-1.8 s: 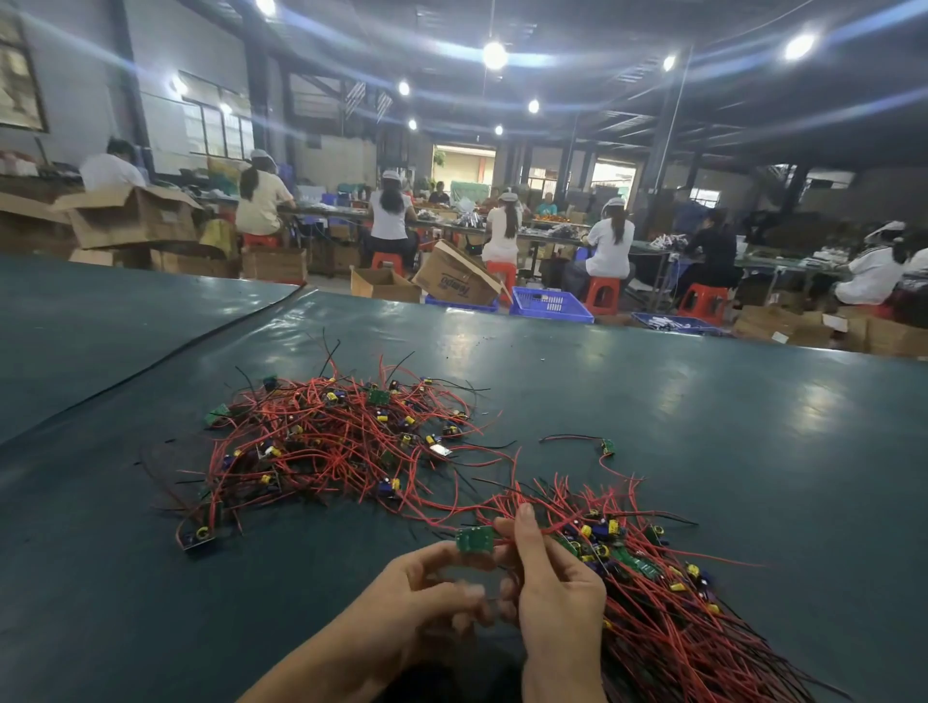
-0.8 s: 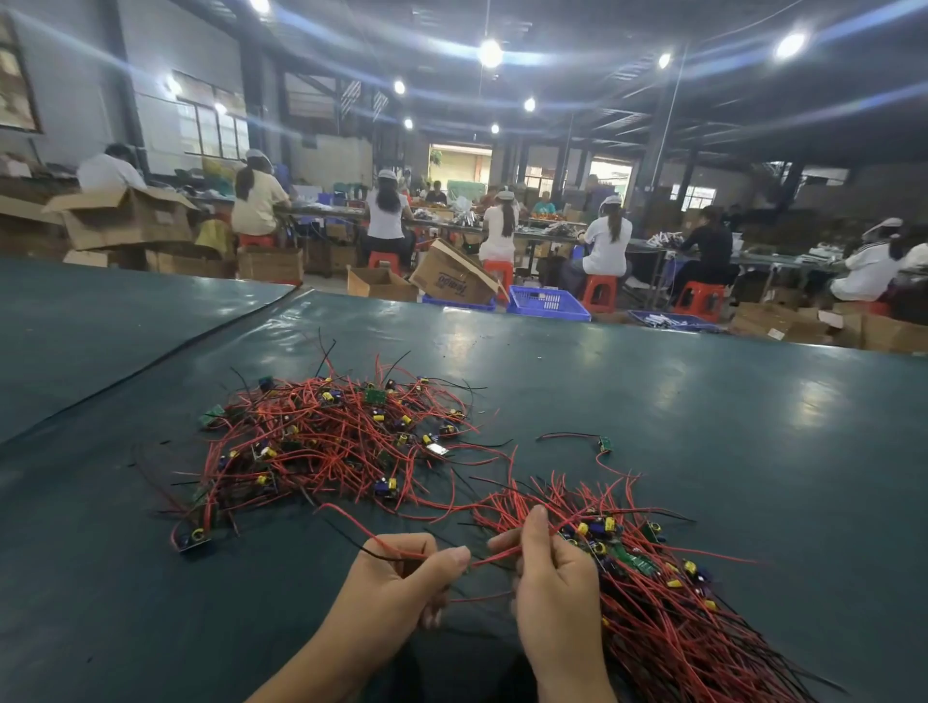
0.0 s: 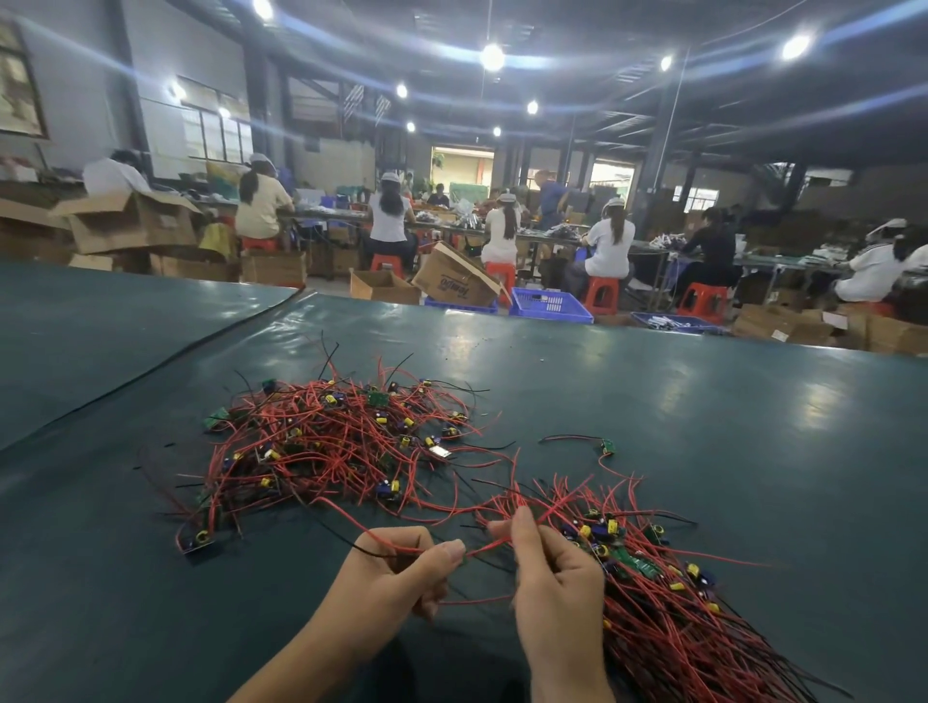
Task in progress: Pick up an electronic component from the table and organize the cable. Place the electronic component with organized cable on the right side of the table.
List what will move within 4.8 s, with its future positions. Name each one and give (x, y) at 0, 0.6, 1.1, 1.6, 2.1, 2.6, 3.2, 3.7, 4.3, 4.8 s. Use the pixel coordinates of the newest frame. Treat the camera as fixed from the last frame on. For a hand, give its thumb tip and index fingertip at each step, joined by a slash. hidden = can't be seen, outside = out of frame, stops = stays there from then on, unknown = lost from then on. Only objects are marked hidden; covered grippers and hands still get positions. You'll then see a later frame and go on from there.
small circuit board with red and black wires: (439, 555) (444, 570) (573, 529) (574, 544) hidden hidden hidden hidden hidden hidden
small circuit board with red and black wires: (268, 483) (268, 483) (273, 499) (278, 515) (335, 494) (462, 562) (454, 540) (425, 527) (444, 564) (430, 558)
left hand: (473, 542)/(439, 590) (452, 532)/(453, 609) (322, 511)/(302, 458) (302, 516)/(303, 512) (350, 498)/(346, 479) (463, 582)/(446, 570) (419, 518)/(420, 591) (389, 492)/(429, 533) (465, 547)/(471, 583) (446, 537)/(438, 592)
right hand: (516, 508)/(481, 530) (449, 533)/(408, 596) (602, 518)/(541, 543) (615, 514)/(552, 509) (561, 504)/(503, 512) (464, 525)/(441, 544) (494, 516)/(465, 525) (555, 503)/(524, 503) (453, 532)/(433, 549) (549, 499)/(523, 503)

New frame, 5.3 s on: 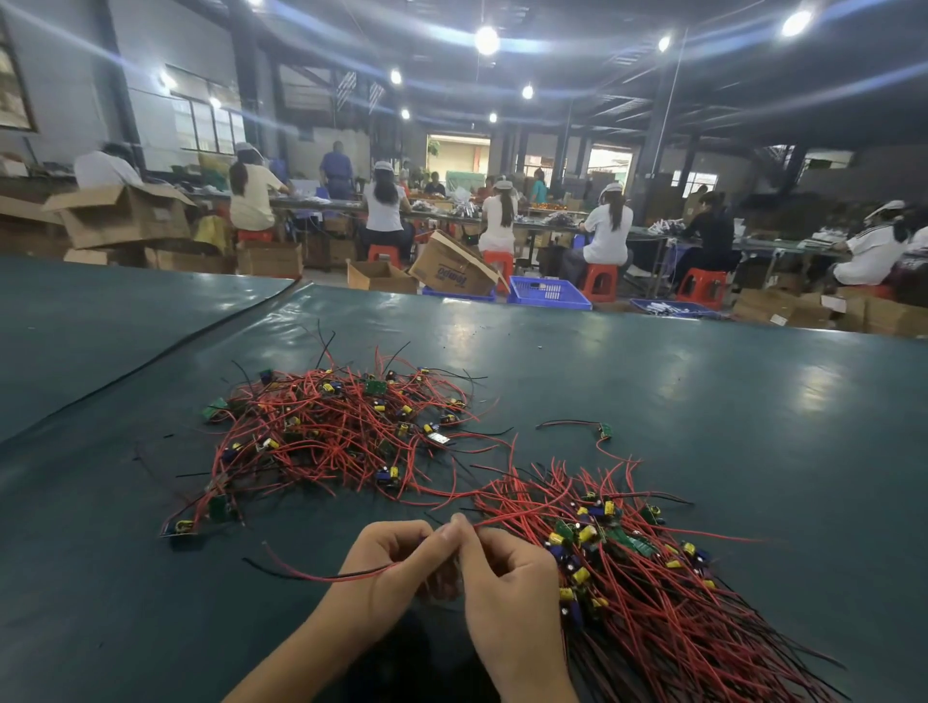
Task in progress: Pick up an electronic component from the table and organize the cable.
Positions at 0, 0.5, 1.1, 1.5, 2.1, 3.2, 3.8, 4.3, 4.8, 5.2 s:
small circuit board with red and black wires: (439, 551) (424, 536) (426, 534) (411, 500) (456, 524) (431, 527) (412, 537) (517, 509) (545, 518) hidden
small circuit board with red and black wires: (181, 528) (181, 528) (181, 528) (181, 528) (181, 528) (181, 528) (181, 528) (181, 528) (230, 505) (258, 492)
left hand: (472, 515)/(458, 575) (444, 514)/(431, 572) (469, 530)/(455, 570) (411, 477)/(440, 522) (470, 550)/(461, 576) (451, 514)/(459, 568) (449, 510)/(414, 572) (359, 478)/(364, 466) (300, 499)/(266, 456) (278, 516)/(295, 468)
right hand: (448, 515)/(428, 547) (555, 480)/(531, 490) (471, 500)/(457, 516) (422, 534)/(417, 511) (472, 499)/(454, 519) (456, 512)/(436, 549) (454, 516)/(435, 568) (539, 498)/(501, 539) (584, 507)/(515, 521) (577, 496)/(503, 495)

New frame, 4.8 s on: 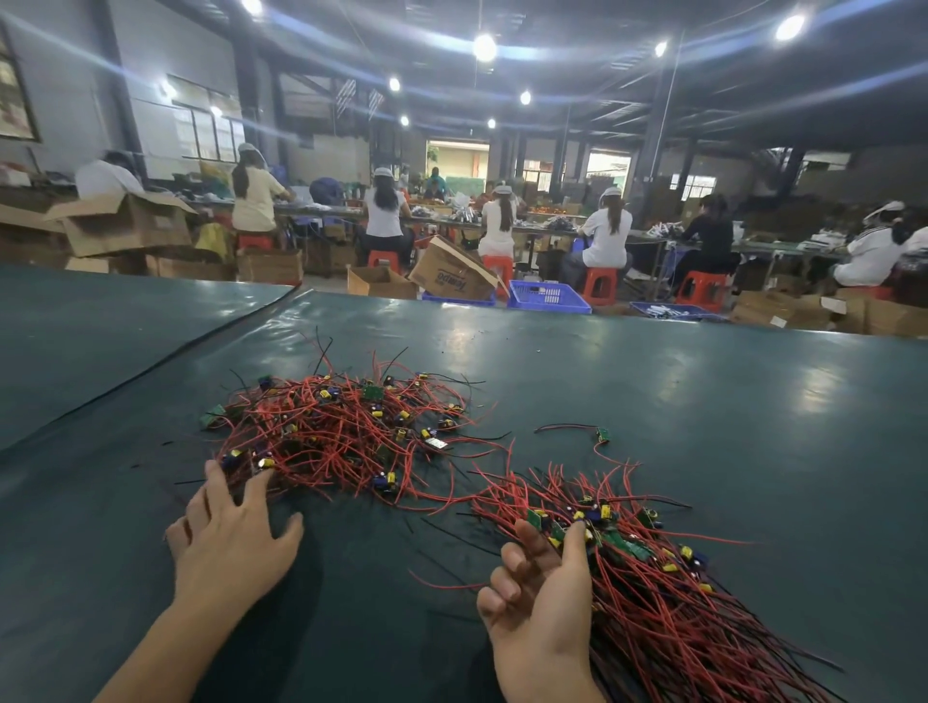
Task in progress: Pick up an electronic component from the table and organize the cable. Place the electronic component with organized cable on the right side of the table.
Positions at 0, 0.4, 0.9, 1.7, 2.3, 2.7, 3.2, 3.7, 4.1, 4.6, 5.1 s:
small circuit board with red and black wires: (226, 512) (254, 499) (366, 533) (423, 562) (451, 579) (456, 635) (445, 547) (445, 544) (444, 544) (441, 535) (451, 527)
left hand: (297, 505)/(263, 463) (275, 523)/(292, 474) (388, 521)/(409, 510) (442, 547)/(431, 443) (433, 496)/(432, 589) (471, 575)/(455, 572) (427, 519)/(418, 471) (477, 577)/(479, 563) (459, 534)/(471, 559) (443, 521)/(463, 557) (445, 520)/(461, 546)
right hand: (579, 512)/(510, 526) (572, 501)/(498, 500) (503, 497)/(461, 517) (443, 533)/(440, 511) (495, 505)/(463, 535) (498, 494)/(474, 597) (458, 512)/(452, 560) (476, 505)/(447, 538) (454, 513)/(439, 532) (454, 518)/(443, 514) (480, 508)/(455, 533)

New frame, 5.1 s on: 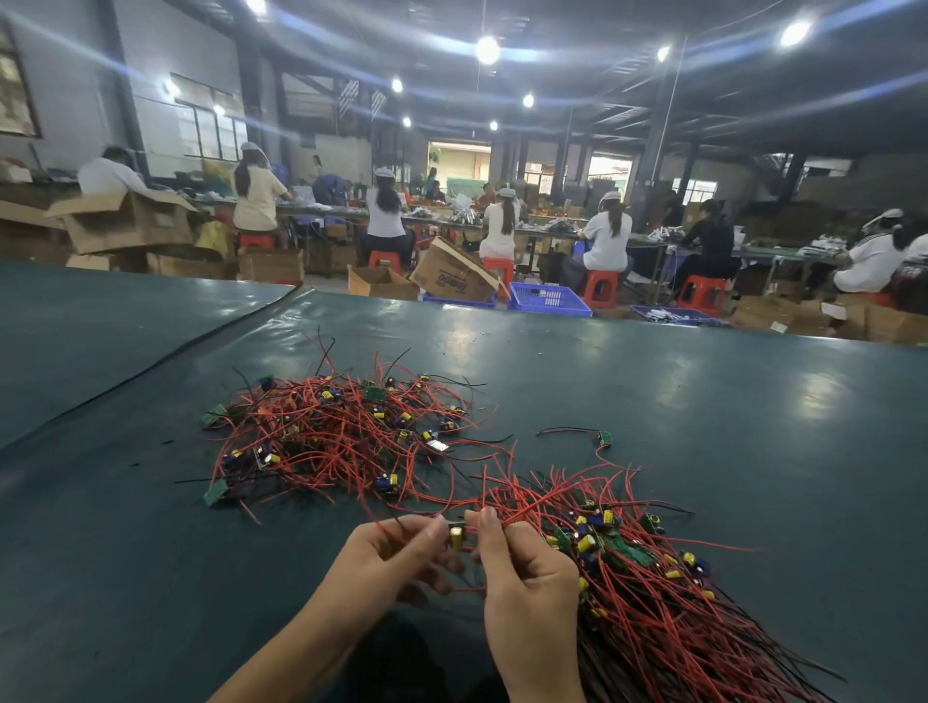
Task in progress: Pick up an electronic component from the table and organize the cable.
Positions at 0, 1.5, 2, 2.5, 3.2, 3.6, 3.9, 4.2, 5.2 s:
small circuit board with red and black wires: (457, 535) (416, 525) (430, 522) (446, 518) (427, 528) (443, 539) (429, 529) (438, 541) hidden
left hand: (448, 526)/(463, 552) (437, 502)/(440, 547) unknown
right hand: (483, 514)/(457, 539) (553, 496)/(535, 496) (558, 489)/(493, 509) (465, 508)/(452, 518) (538, 491)/(519, 510) (471, 513)/(440, 531) (566, 489)/(540, 490) (484, 509)/(464, 556) (565, 508)/(489, 515)

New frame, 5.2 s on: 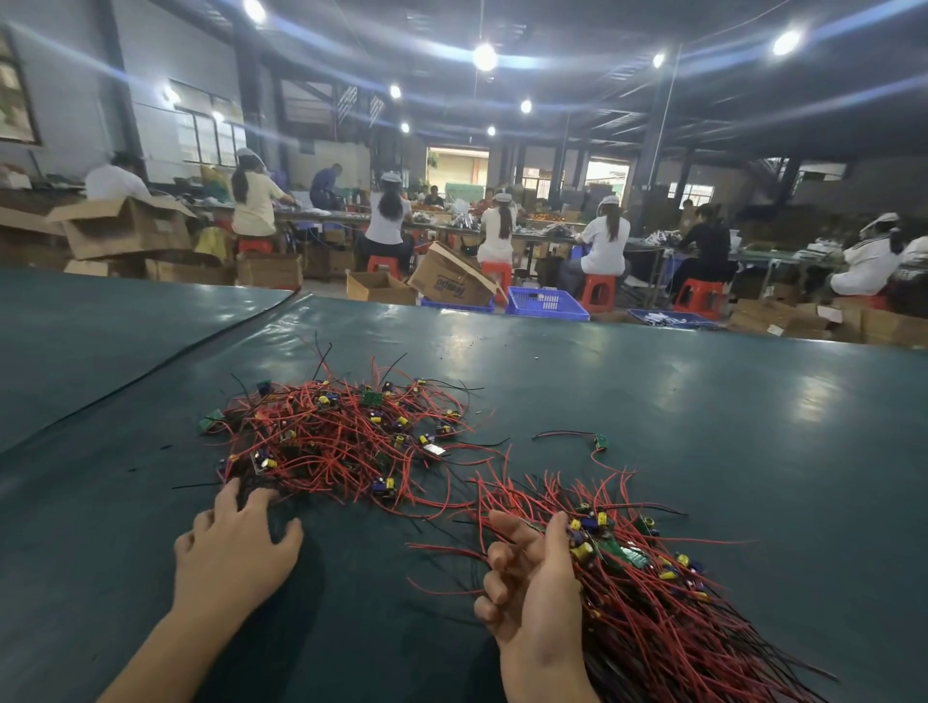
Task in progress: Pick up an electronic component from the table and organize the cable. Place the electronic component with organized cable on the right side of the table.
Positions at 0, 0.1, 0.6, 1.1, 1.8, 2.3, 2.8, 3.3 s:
small circuit board with red and black wires: hidden hidden (250, 516) (360, 501) (434, 554) (442, 514) (408, 532) (411, 548)
left hand: (300, 515)/(274, 489) (292, 515)/(265, 491) (272, 513)/(253, 486) (390, 499)/(384, 485) (441, 533)/(433, 499) (399, 502)/(402, 499) (438, 513)/(452, 556) (456, 527)/(468, 571)
right hand: (558, 510)/(483, 517) (555, 508)/(481, 517) (556, 508)/(482, 518) (517, 496)/(461, 524) (456, 518)/(430, 540) (508, 507)/(488, 522) (493, 508)/(474, 508) (465, 513)/(437, 536)

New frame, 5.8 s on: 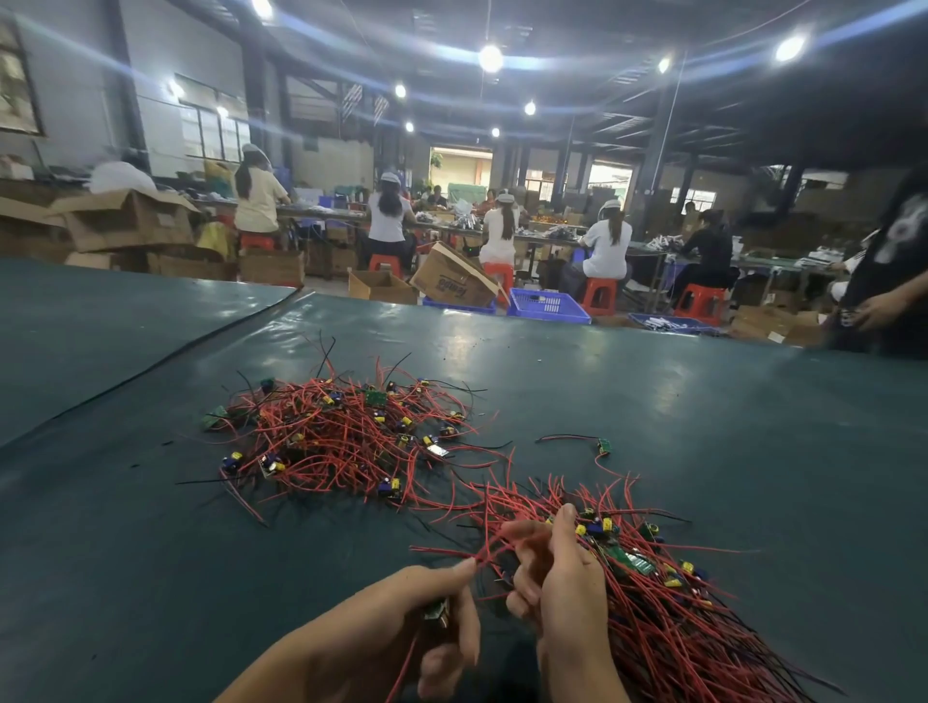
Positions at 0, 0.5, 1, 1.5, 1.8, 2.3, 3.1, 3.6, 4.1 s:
small circuit board with red and black wires: (436, 612) (432, 561) (429, 519) (428, 518) (428, 519) (468, 528) (569, 521) (557, 519) (557, 519)

